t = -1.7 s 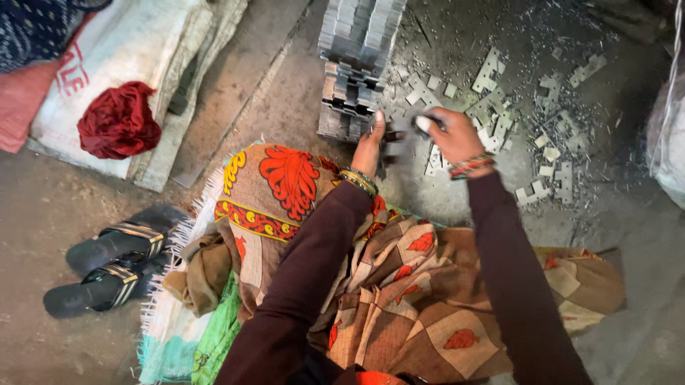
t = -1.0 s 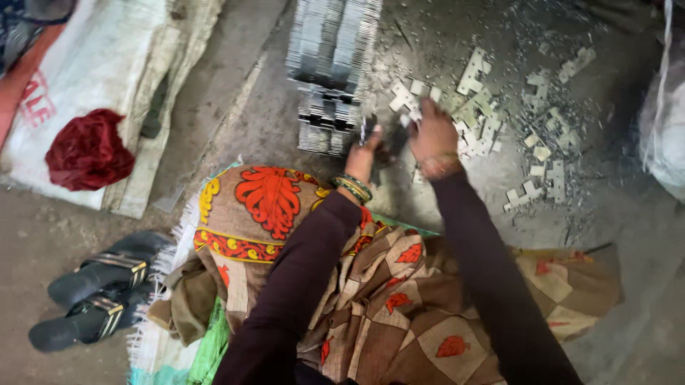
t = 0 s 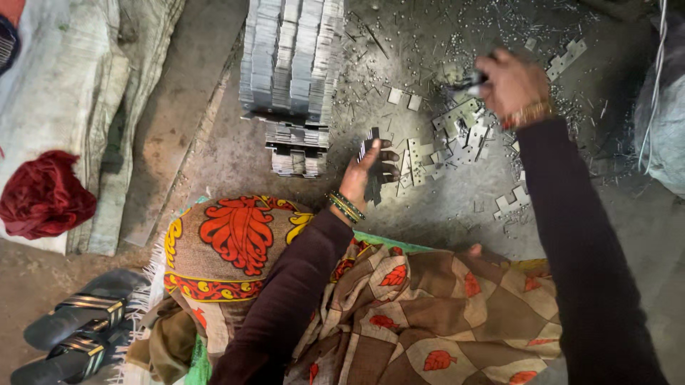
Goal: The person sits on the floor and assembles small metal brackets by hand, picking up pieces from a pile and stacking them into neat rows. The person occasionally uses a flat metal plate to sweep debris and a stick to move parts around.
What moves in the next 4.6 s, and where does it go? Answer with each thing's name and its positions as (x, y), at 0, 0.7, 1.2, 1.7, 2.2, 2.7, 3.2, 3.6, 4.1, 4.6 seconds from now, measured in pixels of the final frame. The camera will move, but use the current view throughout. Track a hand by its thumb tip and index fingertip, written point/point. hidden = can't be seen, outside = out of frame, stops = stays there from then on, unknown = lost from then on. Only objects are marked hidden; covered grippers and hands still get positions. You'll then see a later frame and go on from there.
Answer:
bundle of notched metal brackets: (371, 167) (373, 165) (373, 175) (374, 181) (376, 183) (376, 182) (386, 195) (391, 193) (397, 190) (386, 181)
left hand: (375, 141)/(389, 145) (369, 143)/(391, 148) (372, 148)/(387, 156) (361, 148)/(393, 159) (364, 149)/(397, 161) (352, 151)/(392, 163) (387, 162)/(405, 181) (395, 162)/(413, 176) (402, 164)/(419, 179) (397, 154)/(398, 163)
right hand: (479, 97)/(472, 79) (443, 139)/(443, 126) (448, 173)/(457, 175) (459, 183)/(458, 166) (457, 187)/(462, 170) (408, 195)/(426, 190) (462, 169)/(463, 150) (466, 188)/(476, 179) (467, 134)/(489, 123) (432, 161)/(447, 136)

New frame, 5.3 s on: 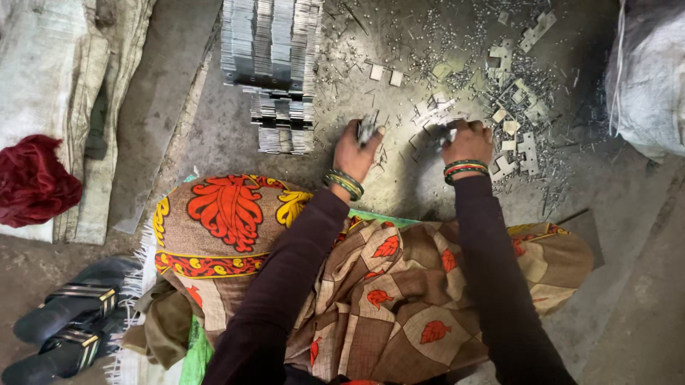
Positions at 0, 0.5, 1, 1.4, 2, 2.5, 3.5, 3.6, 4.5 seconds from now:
bundle of notched metal brackets: (367, 133) (372, 147) (385, 147) (376, 149) (328, 181) (339, 156) (379, 149) stops
left hand: (380, 132)/(367, 124) (374, 121)/(381, 130) (372, 117)/(398, 127) (368, 120)/(390, 127) (310, 161)/(330, 150) (325, 134)/(347, 133) (367, 164)/(363, 136) (366, 166)/(357, 135) (370, 158)/(380, 136)
right hand: (443, 144)/(457, 124) (436, 135)/(443, 122) (498, 43)/(541, 30) (480, 74)/(492, 65) (463, 102)/(469, 99) (408, 145)/(414, 142) (390, 170)/(416, 133) (384, 167)/(413, 133) (383, 164)/(390, 133)

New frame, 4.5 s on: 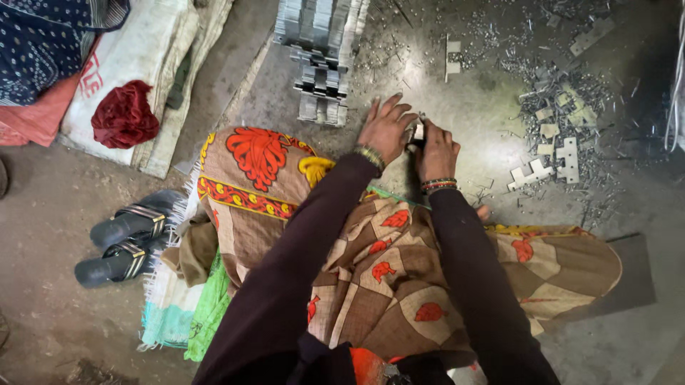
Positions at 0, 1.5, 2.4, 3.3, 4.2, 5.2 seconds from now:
bundle of notched metal brackets: (413, 130) (407, 130) (416, 129) (409, 129) (407, 132) (275, 25)
left hand: (404, 135)/(415, 114) (408, 103)/(400, 101) (403, 138)/(407, 133) (406, 115)/(403, 101) (397, 138)/(402, 114) (260, 4)/outside
right hand: (418, 149)/(428, 119) (417, 147)/(424, 116) (413, 143)/(425, 114) (415, 144)/(423, 111) (411, 142)/(422, 129) (300, 47)/(284, 1)

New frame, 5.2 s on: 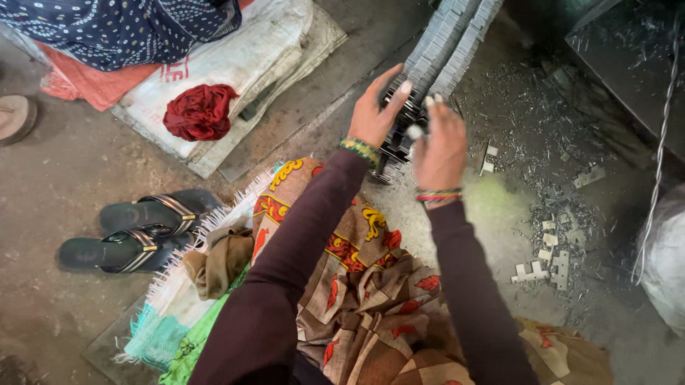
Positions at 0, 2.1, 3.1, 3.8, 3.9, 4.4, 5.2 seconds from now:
flat rectangular metal plate: outside outside (426, 146) (452, 125) (448, 135) (422, 171) (341, 113)
left hand: (404, 92)/(397, 70) (344, 117)/(320, 108) (314, 130)/(344, 113) (323, 125)/(357, 107) (327, 127)/(361, 109) (415, 218)/(410, 204) (379, 192)/(366, 173)
right hand: (421, 136)/(430, 99) outside (497, 172)/(499, 164) (507, 166)/(500, 157) (499, 170)/(496, 161) (508, 220)/(497, 212) (507, 221)/(525, 208)

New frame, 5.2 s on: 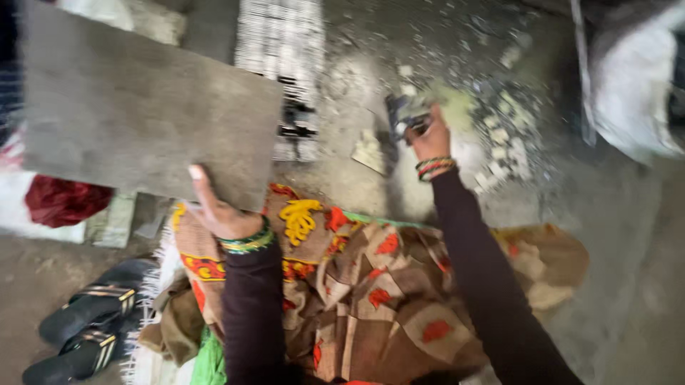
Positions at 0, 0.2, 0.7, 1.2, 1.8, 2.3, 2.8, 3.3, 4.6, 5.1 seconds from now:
flat rectangular metal plate: (150, 112) (160, 118) (129, 116) (125, 118) (135, 152) (316, 67) (377, 69) (429, 114) (416, 114) (577, 85)
small metal scraper piece: (407, 110) (345, 106) (473, 91) (423, 65) outside (522, 86) (560, 202) (493, 132) (502, 97) (582, 214)
pile of metal scraps: (505, 139) (505, 139) (505, 139) (505, 139) (505, 139) (496, 130) (495, 133) (470, 106) (426, 98) (570, 89)
left hand: (225, 177)/(198, 165) (200, 177)/(193, 161) (188, 178)/(177, 167) (187, 185)/(181, 177) (200, 184)/(177, 174) (318, 167)/(332, 136) (380, 67)/(359, 49) (418, 114)/(405, 97) (403, 115)/(386, 115) (592, 62)/(573, 54)
right hand: (400, 132)/(412, 109) (354, 115)/(356, 103) (459, 84)/(463, 89) (425, 64)/(434, 73) outside (514, 95)/(531, 90) (557, 206)/(574, 196) (492, 138)/(508, 117) (506, 105)/(512, 83) (576, 223)/(585, 213)

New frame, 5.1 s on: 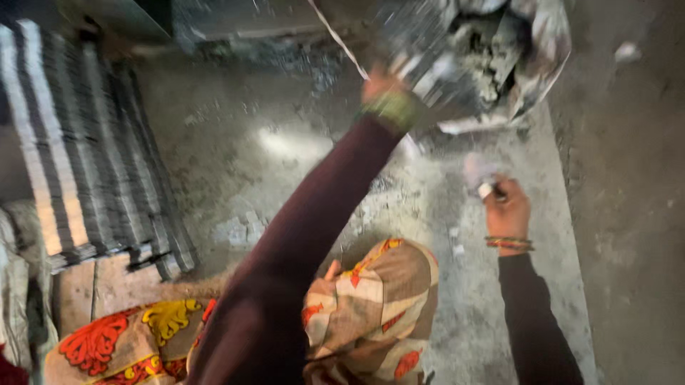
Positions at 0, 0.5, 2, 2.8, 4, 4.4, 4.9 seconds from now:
flat rectangular metal plate: (423, 59) hidden (310, 157) (318, 156) (308, 164) stops
small metal scraper piece: (484, 180) (378, 183) (351, 163) (345, 138) (268, 20) (333, 108) (346, 132)
pile of metal scraps: (430, 59) (511, 27) stops
right hand: (483, 191)/(487, 177) (393, 188)/(385, 184) (364, 176)/(371, 149) (362, 136)/(352, 118) (283, 33)/(268, 29) (345, 108)/(335, 104) (357, 142)/(363, 137)

